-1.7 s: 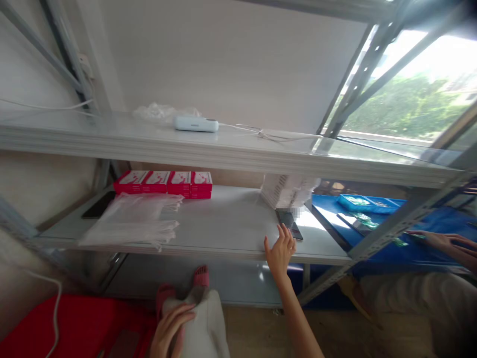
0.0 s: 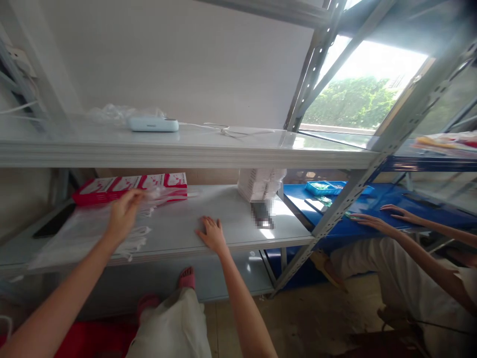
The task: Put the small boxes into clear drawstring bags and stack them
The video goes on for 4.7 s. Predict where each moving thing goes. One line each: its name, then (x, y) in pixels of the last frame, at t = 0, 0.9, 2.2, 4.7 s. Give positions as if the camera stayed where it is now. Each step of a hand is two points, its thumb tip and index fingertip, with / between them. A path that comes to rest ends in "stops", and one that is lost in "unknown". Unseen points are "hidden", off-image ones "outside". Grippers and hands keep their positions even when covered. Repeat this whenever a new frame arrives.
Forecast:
clear plastic bag: (104, 221) (202, 216) (202, 216) (199, 227)
left hand: (141, 195)/(145, 197) (190, 220)/(191, 218) (185, 221)/(185, 214) (176, 245)/(182, 223)
right hand: (197, 230)/(200, 218) (218, 217)/(214, 215) (212, 219)/(208, 215) unknown

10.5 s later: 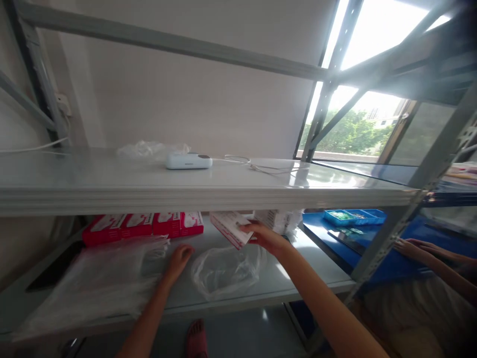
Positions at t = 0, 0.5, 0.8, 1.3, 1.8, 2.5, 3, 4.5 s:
clear plastic bag: (225, 271) (225, 271) (225, 271) (225, 271) (225, 271) (211, 266) (202, 278) (219, 275)
small pink and white box: (232, 228) (263, 264) (243, 274) (232, 259) (225, 255) (218, 259) hidden (221, 283)
left hand: (193, 250)/(194, 253) (206, 230)/(210, 218) (233, 261)/(234, 247) (229, 261)/(227, 246) (219, 259)/(217, 248) (189, 280)/(189, 290) (219, 312)/(221, 307) unknown
right hand: (240, 229)/(233, 226) (279, 271)/(256, 250) (257, 276)/(234, 254) (240, 259)/(223, 246) (234, 256)/(217, 234) (241, 264)/(229, 247) unknown

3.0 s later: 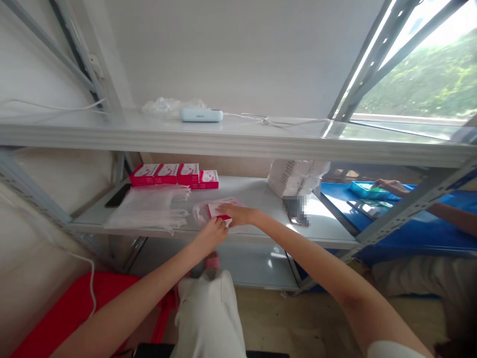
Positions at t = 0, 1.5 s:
clear plastic bag: (212, 213) (224, 212)

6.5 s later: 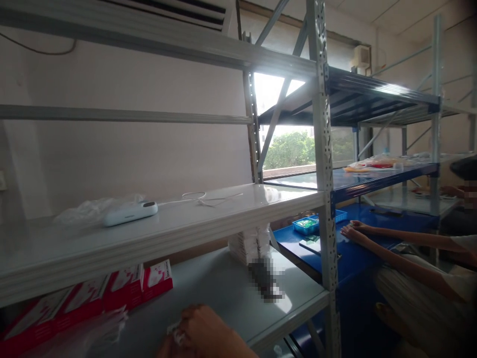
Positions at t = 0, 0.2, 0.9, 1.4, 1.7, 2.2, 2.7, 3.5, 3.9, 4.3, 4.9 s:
clear plastic bag: (179, 338) (180, 347) (191, 345) (189, 351) (189, 347) (189, 351) (189, 355) (189, 351) (187, 356) (192, 341) (225, 267)
small pink and white box: hidden (182, 350) (185, 345) (188, 349) (188, 348) (188, 348) (188, 348) (188, 348) (187, 355) (192, 340) (225, 268)
right hand: (180, 346)/(186, 339) (181, 352)/(185, 345) (199, 356)/(182, 348) (196, 357)/(181, 349) outside outside outside outside (213, 332)/(211, 315) (216, 336)/(217, 323) (238, 271)/(241, 268)

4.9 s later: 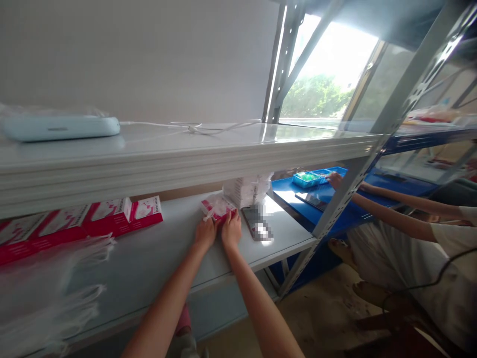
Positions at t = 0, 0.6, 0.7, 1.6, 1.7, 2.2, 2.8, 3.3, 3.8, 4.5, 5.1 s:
clear plastic bag: hidden hidden hidden hidden hidden hidden outside outside outside outside (90, 305)
left hand: (218, 220)/(213, 221) (222, 217)/(220, 222) (223, 218)/(222, 221) (221, 214)/(215, 213) (218, 211)/(212, 211) (197, 216)/(198, 212) (52, 336)/(64, 309) (39, 329)/(51, 321) (26, 326)/(37, 306) outside (43, 326)/(74, 320)
right hand: (233, 212)/(236, 208) (237, 214)/(234, 211) (236, 214)/(234, 210) (228, 216)/(228, 210) (228, 216)/(228, 210) (234, 219)/(229, 219) (231, 221)/(227, 220) (224, 228)/(220, 228) (224, 229)/(220, 227) (222, 231)/(219, 230) (153, 286)/(126, 278)

